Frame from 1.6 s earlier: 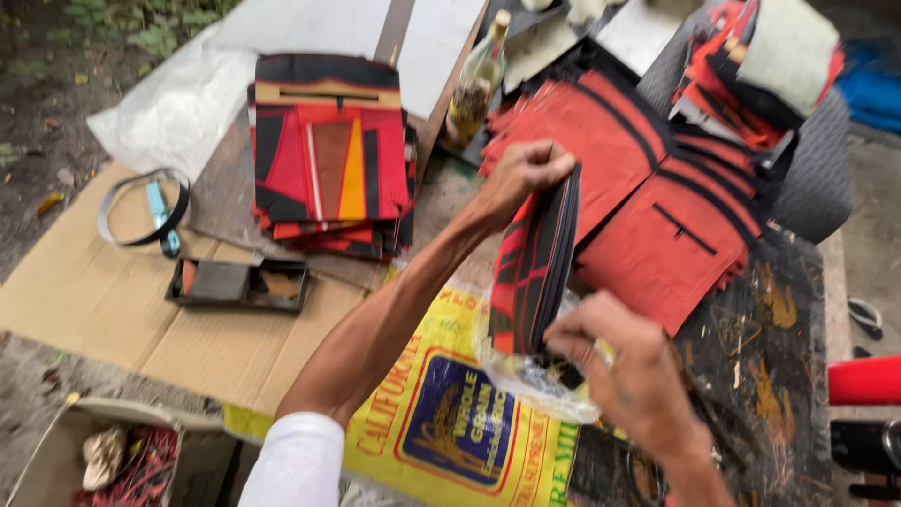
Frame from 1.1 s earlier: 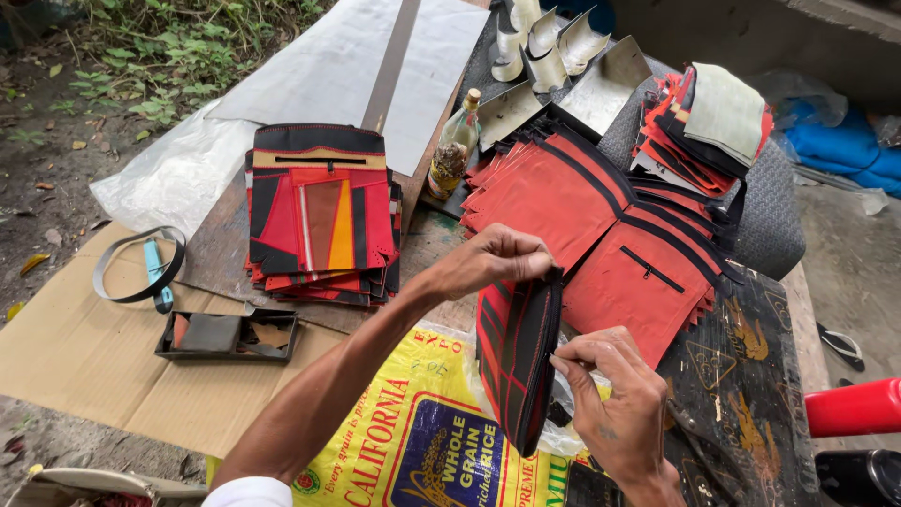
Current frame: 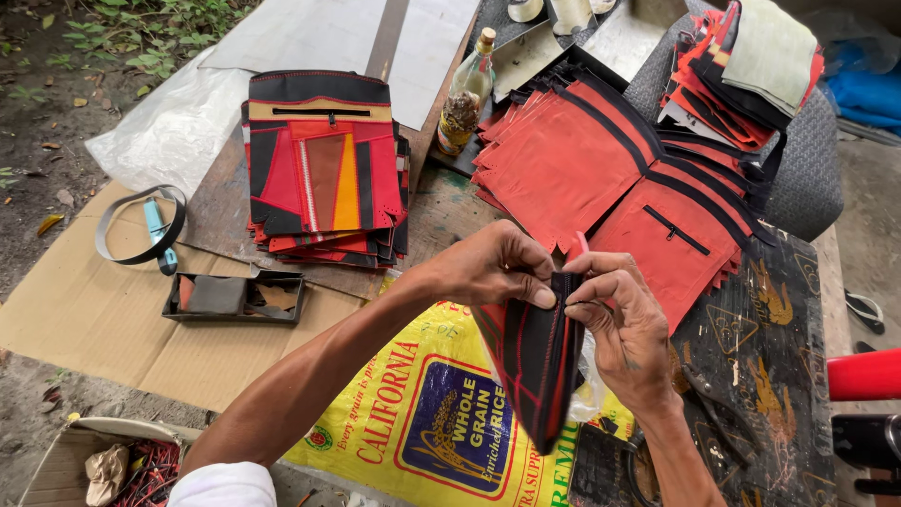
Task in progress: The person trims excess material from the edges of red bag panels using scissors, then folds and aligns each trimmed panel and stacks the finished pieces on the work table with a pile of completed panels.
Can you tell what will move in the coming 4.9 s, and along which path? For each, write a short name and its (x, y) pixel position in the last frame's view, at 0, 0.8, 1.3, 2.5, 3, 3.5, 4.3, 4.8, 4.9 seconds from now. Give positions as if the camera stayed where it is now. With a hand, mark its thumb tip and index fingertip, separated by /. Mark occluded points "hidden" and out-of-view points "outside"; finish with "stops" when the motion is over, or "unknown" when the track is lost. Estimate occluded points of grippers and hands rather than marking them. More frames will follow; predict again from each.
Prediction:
red and black patchwork bag panel: (535, 355) (540, 368) (535, 368) (494, 332) (473, 308) (504, 311) (430, 312) (446, 282) (481, 307)
left hand: (552, 307)/(539, 298) (549, 301)/(525, 308) (552, 296)/(535, 307) (461, 204)/(467, 207) (446, 179)/(456, 189) (498, 187)/(506, 189) (404, 174)/(416, 171) (434, 139)/(443, 131) (479, 211)/(482, 213)
right hand: (573, 300)/(579, 299) (584, 282)/(588, 278) (573, 285)/(574, 279) (605, 255)/(590, 223) (579, 247)/(580, 233) (568, 229)/(564, 222) (541, 212)/(538, 209) (560, 204)/(563, 199) (568, 245)/(570, 238)

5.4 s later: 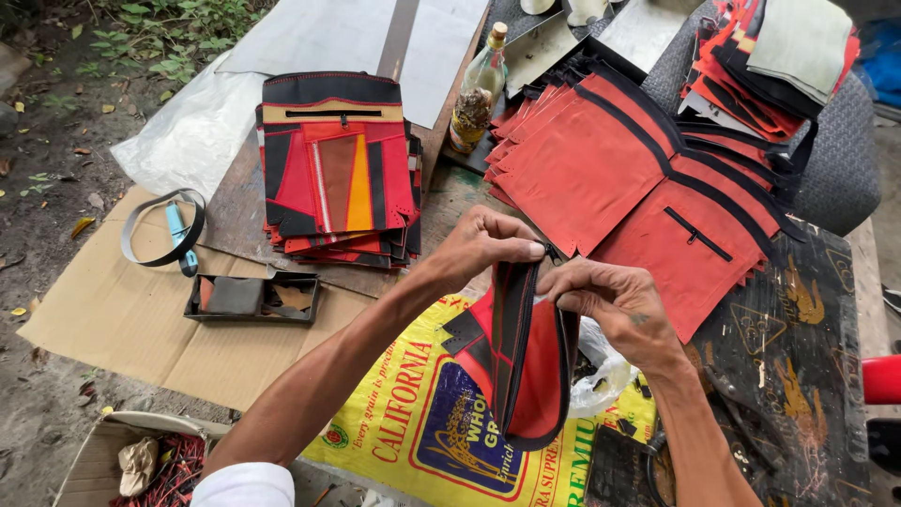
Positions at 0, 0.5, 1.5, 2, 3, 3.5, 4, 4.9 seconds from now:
red and black patchwork bag panel: (521, 352) (524, 361) (521, 373) (519, 374) (519, 375) (523, 367) stops
left hand: (530, 251)/(534, 256) (543, 283)/(538, 287) (543, 303)/(533, 306) (547, 309)/(536, 313) (550, 308)/(556, 306) (554, 299)/(561, 301) (556, 288)/(562, 296) (560, 280)/(558, 293)
right hand: (562, 300)/(554, 298) (574, 293)/(573, 282) (569, 309)/(574, 275) (571, 318)/(563, 318) (572, 305)/(573, 297) (572, 295)/(574, 288) (574, 293)/(576, 286) (576, 286)/(581, 287)

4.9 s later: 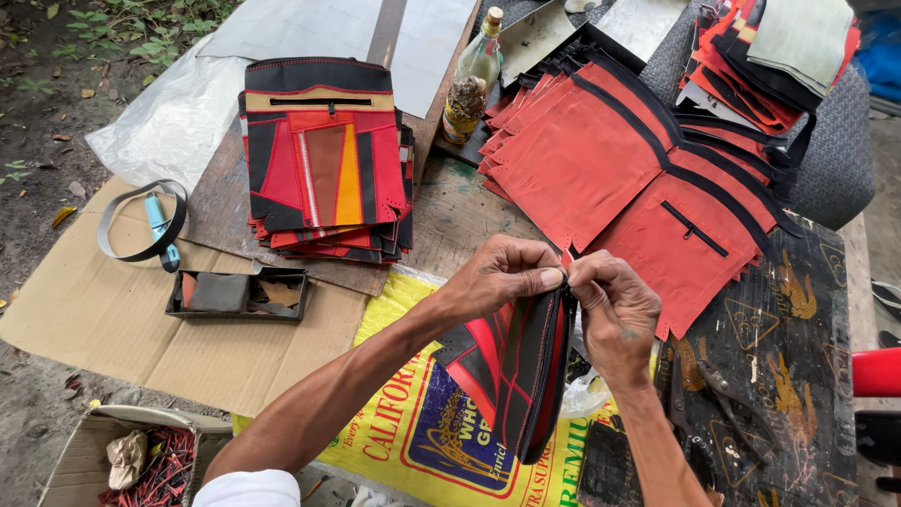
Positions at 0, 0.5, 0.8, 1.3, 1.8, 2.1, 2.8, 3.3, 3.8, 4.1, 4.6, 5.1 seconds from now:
red and black patchwork bag panel: (517, 363) (524, 361) (526, 362) (528, 363) (526, 350) (498, 286) (496, 261) (499, 266) (491, 329) (488, 342) (500, 350) (468, 305)
large black-handled scissors: (650, 458) (650, 458) (650, 458) (650, 458) (650, 458) (650, 458) (650, 458) (650, 458) (650, 458) (650, 458) (650, 458) (669, 434)
left hand: (555, 275)/(552, 289) (562, 274)/(566, 285) (567, 273)/(576, 281) (570, 275)/(578, 282) (559, 252)/(566, 260) (522, 175)/(528, 186) (512, 146)/(518, 155) (521, 153)/(521, 164) (521, 238)/(513, 250) (521, 257)/(510, 268) (540, 270)/(522, 275) (472, 248)/(483, 259)
right hand: (571, 282)/(576, 282) (598, 287)/(617, 260) (577, 318)/(586, 280) (579, 306)/(593, 266) (582, 281)/(583, 280) (546, 285)/(549, 283) (522, 311)/(526, 311) (530, 355)/(534, 347) (512, 445)/(512, 441) (501, 457)/(504, 446) (553, 366)/(557, 370) (669, 465)/(695, 446)

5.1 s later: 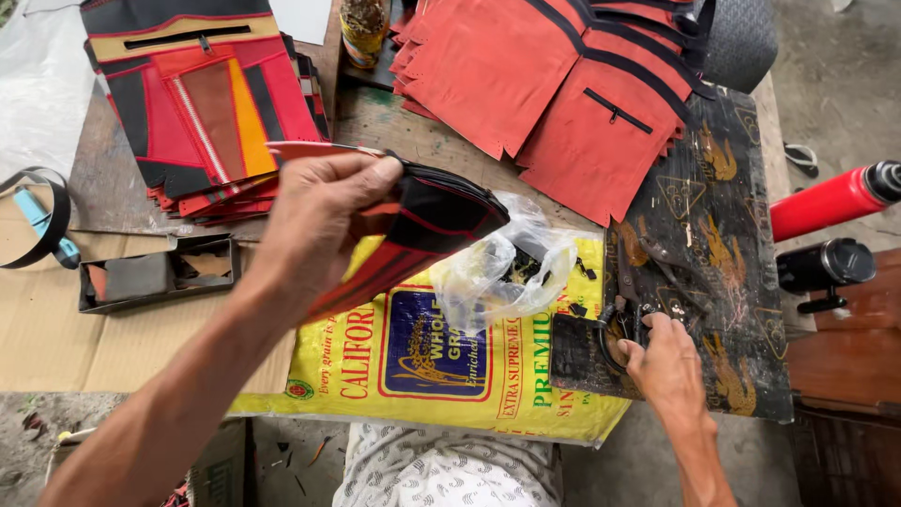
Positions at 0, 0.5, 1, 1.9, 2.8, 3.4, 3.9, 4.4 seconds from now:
red and black patchwork bag panel: (401, 225) (450, 232) (434, 231) (433, 241) (435, 242) (437, 245) stops
large black-handled scissors: (624, 313) (641, 303) (546, 268) (555, 270) (558, 271) (576, 276) (606, 292) (621, 284)
left hand: (390, 164)/(406, 175) (468, 194)/(482, 208) (447, 188)/(467, 198) (463, 202)/(479, 215) (465, 206)/(478, 223) (463, 213)/(476, 231) (449, 207)/(462, 222) (433, 200)/(435, 204)
right hand: (627, 340)/(647, 318) (616, 347)/(622, 321) (545, 294)/(577, 281) (560, 300)/(594, 302) (560, 303)/(592, 291) (578, 294)/(613, 292) (579, 291)/(615, 295) (619, 312)/(656, 287)

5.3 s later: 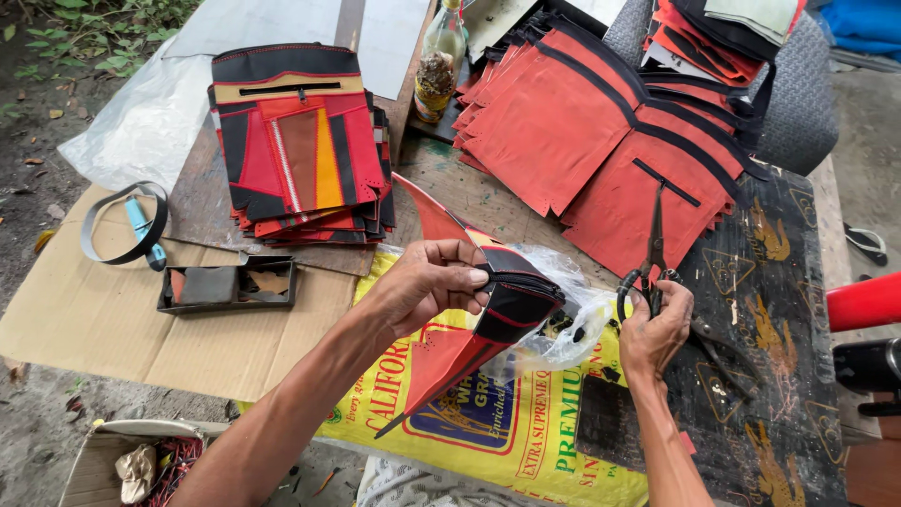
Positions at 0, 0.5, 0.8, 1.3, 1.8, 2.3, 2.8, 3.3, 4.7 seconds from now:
red and black patchwork bag panel: (493, 310) (500, 302) (461, 279) (465, 299) (475, 305) (478, 307) (482, 299) (472, 273) (488, 238)
large black-handled scissors: (655, 261) (642, 241) stops
left hand: (481, 273)/(474, 269) (501, 276)/(507, 274) (504, 245)/(508, 237) (512, 238)/(513, 235) (499, 255)/(503, 253) (527, 266)/(523, 267) (519, 253)/(519, 244) (528, 240)/(530, 229) (449, 225)/(450, 214)
right hand: (635, 296)/(660, 289) (594, 296)/(604, 289) (506, 275)/(532, 239) (541, 255)/(531, 229) (527, 277)/(520, 242) (535, 255)/(539, 245) (552, 247)/(537, 240) (549, 247)/(545, 227) (555, 218)/(557, 207)

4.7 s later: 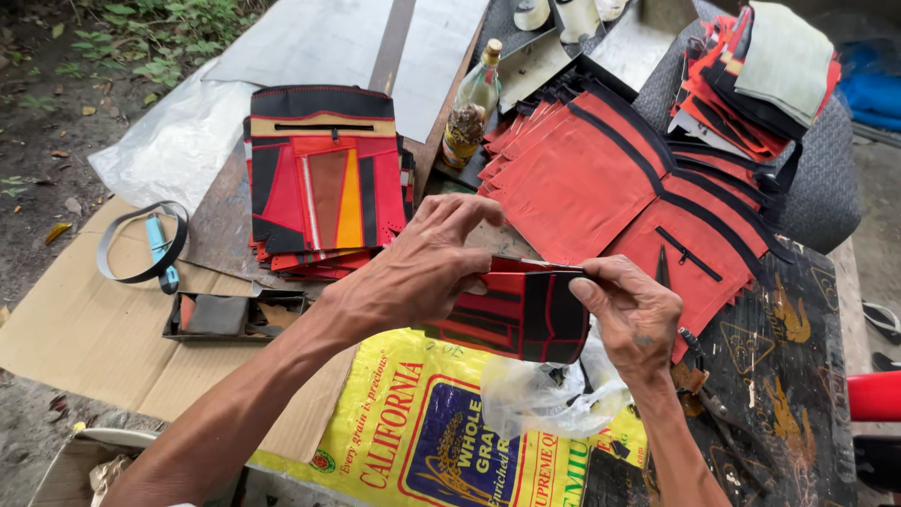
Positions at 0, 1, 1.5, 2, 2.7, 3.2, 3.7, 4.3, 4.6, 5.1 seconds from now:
red and black patchwork bag panel: (514, 310) (505, 339) (509, 380) (501, 307) (424, 279) (292, 179) (303, 183) stops
large black-handled scissors: (666, 303) (666, 303) (666, 303) (666, 303) (666, 303) (666, 303) (663, 324) (643, 336) (620, 289) (619, 249)
red bag panel with black zipper: (648, 215) (648, 215) (648, 215) (648, 215) (648, 215) (648, 215) (648, 215) (638, 221) (639, 221) (624, 265)
left hand: (471, 284)/(474, 275) (466, 297)/(477, 286) (513, 357)/(522, 301) (490, 243)/(487, 241) (386, 223)/(377, 222) (404, 120)/(379, 109) (477, 215)/(481, 197) (557, 166)/(542, 125) (556, 165)/(541, 131) (521, 191)/(522, 177)
right hand: (577, 284)/(579, 272) (585, 314)/(589, 302) (578, 339)/(578, 330) (563, 351)/(571, 303) (543, 306)/(538, 283) (532, 347)/(534, 322) (659, 376)/(673, 358) (614, 380)/(625, 363) (594, 335)/(607, 324) (612, 279)/(643, 280)

